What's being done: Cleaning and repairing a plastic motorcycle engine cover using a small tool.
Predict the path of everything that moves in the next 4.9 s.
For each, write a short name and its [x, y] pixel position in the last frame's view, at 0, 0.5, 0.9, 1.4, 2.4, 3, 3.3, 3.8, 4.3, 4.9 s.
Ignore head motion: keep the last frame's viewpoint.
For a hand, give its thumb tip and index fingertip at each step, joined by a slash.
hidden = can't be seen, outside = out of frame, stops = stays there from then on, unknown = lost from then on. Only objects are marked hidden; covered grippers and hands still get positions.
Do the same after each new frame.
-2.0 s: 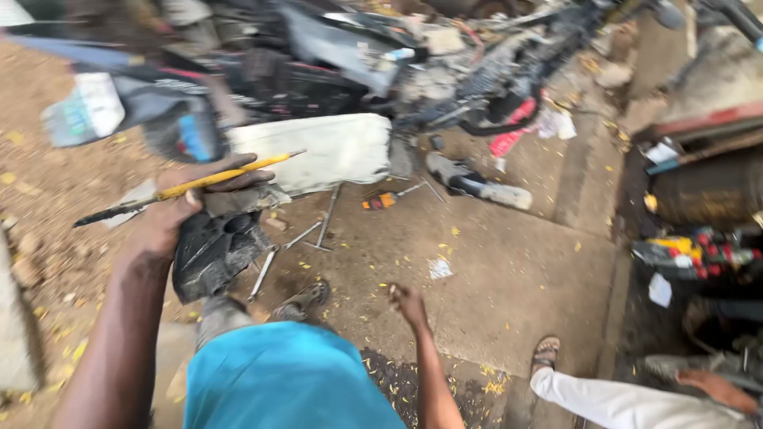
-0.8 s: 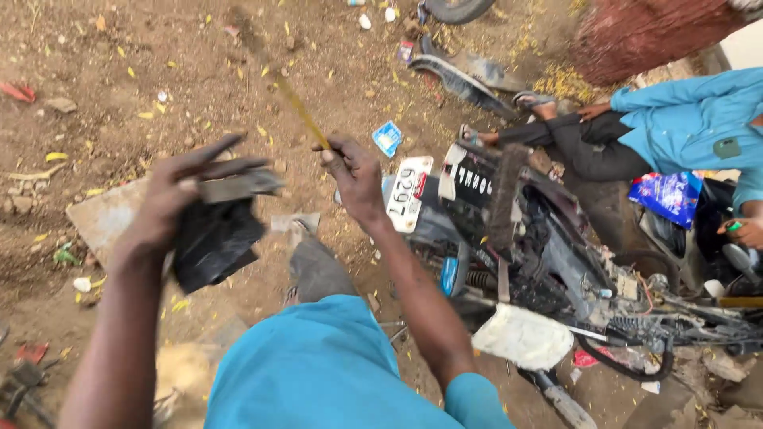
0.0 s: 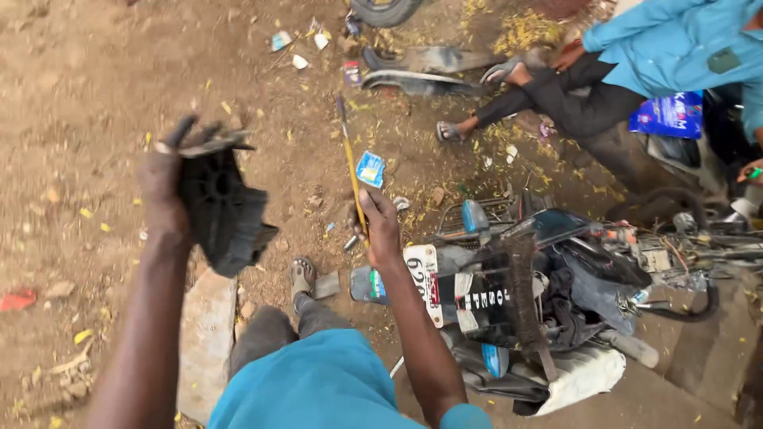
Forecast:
black plastic engine cover: [223, 205] [373, 154] [393, 140] [411, 149] [455, 153] [451, 154] [462, 153] [468, 151] [468, 154] [478, 152]
thin yellow scraping tool: [353, 170] [460, 205] [447, 224] [430, 228] [437, 202] [412, 194] [418, 191] [411, 194] [422, 184] [433, 181]
left hand: [168, 148]/[196, 121] [358, 78]/[390, 87] [386, 69]/[419, 89] [429, 94]/[437, 106] [490, 132]/[495, 134] [497, 143]/[502, 146] [498, 146]/[508, 147] [501, 141]/[509, 138] [492, 141]/[503, 140] [484, 127]/[504, 127]
right hand: [363, 192]/[350, 197] [457, 221]/[445, 215] [448, 237]/[451, 230] [430, 243]/[439, 229] [435, 210]/[438, 207] [409, 201]/[417, 198] [415, 205]/[424, 195] [405, 201]/[420, 192] [413, 198]/[428, 194] [416, 192]/[437, 188]

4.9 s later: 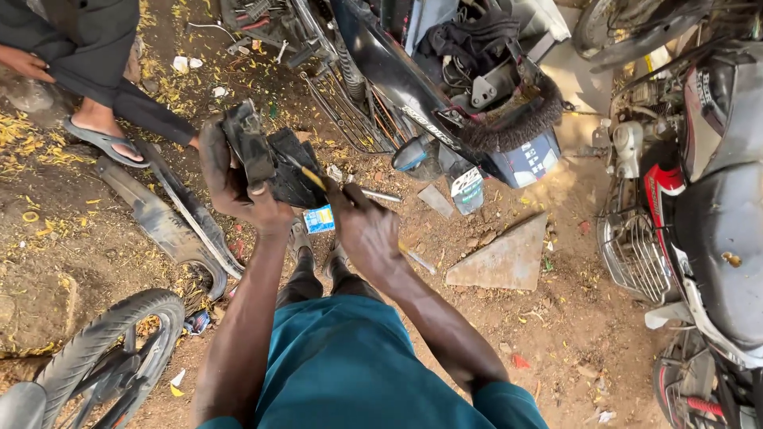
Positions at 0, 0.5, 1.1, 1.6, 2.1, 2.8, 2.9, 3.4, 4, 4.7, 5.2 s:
thin yellow scraping tool: [324, 185] [330, 184] [345, 176] [351, 174] [346, 180] [333, 190] [345, 180] [342, 179] [336, 191] [342, 194] [357, 181]
left hand: [255, 180]/[207, 126] [266, 184]/[210, 129] [261, 189]/[208, 131] [263, 189]/[210, 136] [262, 193]/[204, 133] [206, 176]/[186, 113] [215, 177]/[189, 113] [221, 176]/[195, 114] [182, 171]/[186, 112] [192, 177]/[195, 108] [251, 176]/[211, 110]
right hand: [347, 199]/[330, 176] [357, 199]/[337, 176] [353, 183]/[346, 164] [364, 181]/[352, 161] [357, 185]/[348, 170] [353, 192]/[339, 182] [363, 183]/[345, 167] [356, 187]/[343, 168] [350, 203]/[338, 184] [360, 205]/[349, 186] [372, 191]/[363, 175]

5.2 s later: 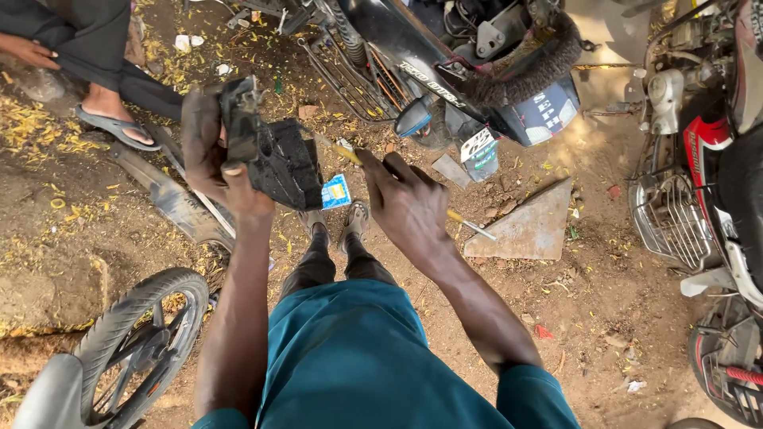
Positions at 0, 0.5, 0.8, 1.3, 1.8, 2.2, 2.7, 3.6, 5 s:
black plastic engine cover: [272, 149] [267, 148] [269, 147] [276, 146] [276, 143] [277, 141] [281, 144] [286, 140] [268, 148]
thin yellow scraping tool: [355, 158] [365, 158] [361, 188] [349, 183] [329, 179] [341, 169] [346, 185] [334, 167] [363, 195]
left hand: [238, 163]/[193, 95] [233, 149]/[188, 97] [235, 134]/[183, 88] [240, 130]/[193, 91] [247, 144]/[195, 96] [250, 142]/[193, 95] [252, 142]/[198, 98] [267, 156]/[210, 93] [256, 166]/[216, 90]
right hand: [371, 168]/[360, 151] [385, 173]/[372, 152] [376, 194]/[354, 176] [371, 192]/[348, 176] [348, 191]/[335, 171] [357, 174]/[343, 160] [363, 202]/[346, 179] [354, 180]/[337, 159] [374, 199]/[365, 192]

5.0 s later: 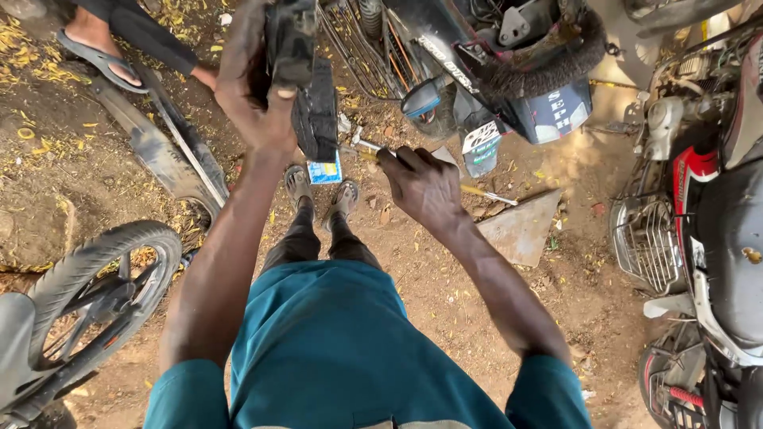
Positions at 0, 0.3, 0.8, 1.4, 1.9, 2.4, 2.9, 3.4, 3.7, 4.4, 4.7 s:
black plastic engine cover: [304, 81] [304, 82] [280, 65] [285, 47] [301, 45] [279, 51] [287, 76] [267, 92] [268, 110] [278, 137] [282, 147]
thin yellow scraping tool: [379, 158] [377, 165] [385, 166] [372, 168] [349, 173] [364, 165] [402, 169] [402, 168] [400, 172] [408, 171] [410, 163]
left hand: [290, 95]/[261, 6] [295, 96]/[259, 15] [292, 85]/[215, 13] [305, 92]/[228, 13] [336, 85]/outside [299, 87]/[228, 9] [250, 70]/outside [157, 65]/[191, 31] [153, 79]/[216, 71] [161, 87]/[249, 40] [180, 81]/[275, 54]
right hand: [389, 164]/[381, 156] [393, 168]/[383, 166] [387, 168]/[386, 158] [375, 175]/[374, 162] [350, 183]/[350, 170] [372, 175]/[370, 162] [408, 172]/[391, 175] [410, 170]/[391, 175] [408, 171]/[391, 176] [414, 174]/[400, 178] [417, 170]/[411, 164]

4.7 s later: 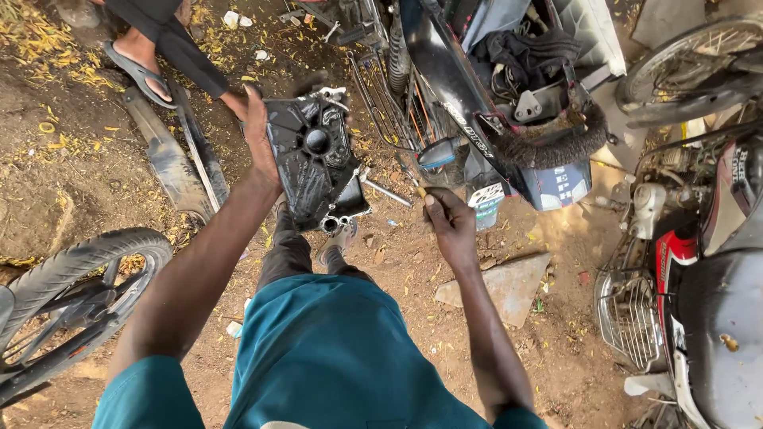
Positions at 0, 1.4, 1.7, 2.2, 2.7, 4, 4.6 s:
black plastic engine cover: [314, 158] [344, 206] [350, 204] [343, 198] [347, 196] [346, 207] [334, 203]
left hand: [240, 87]/[323, 78] [317, 128]/[360, 149] [324, 126]/[358, 146] [314, 121]/[351, 143] [316, 124]/[353, 142] [311, 138]/[349, 155] [290, 135]/[337, 152]
right hand: [428, 199]/[422, 193] [414, 187]/[413, 176] [423, 188]/[423, 177] [433, 188]/[434, 175] [433, 190]/[436, 187] [410, 197]/[419, 192] [418, 187]/[422, 186]

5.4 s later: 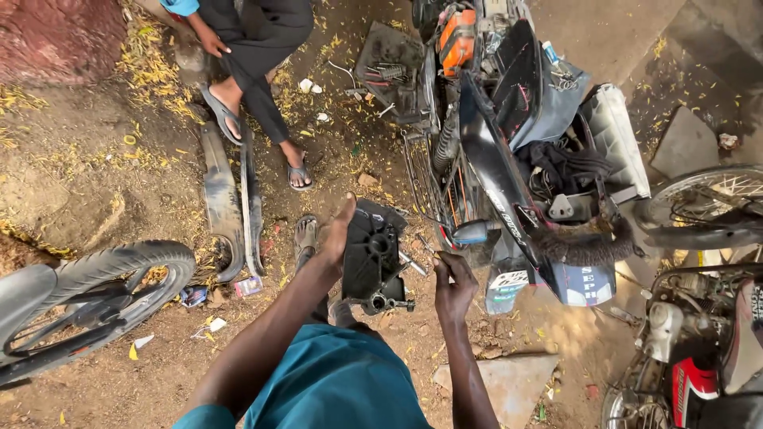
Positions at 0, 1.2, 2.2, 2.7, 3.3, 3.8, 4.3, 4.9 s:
thin yellow scraping tool: [436, 256] [429, 251] [428, 252] [431, 247] [421, 242] [429, 247] stops
right hand: [437, 260]/[439, 253] [429, 253]/[430, 245] [432, 255]/[429, 246] [433, 250]/[434, 240] stops

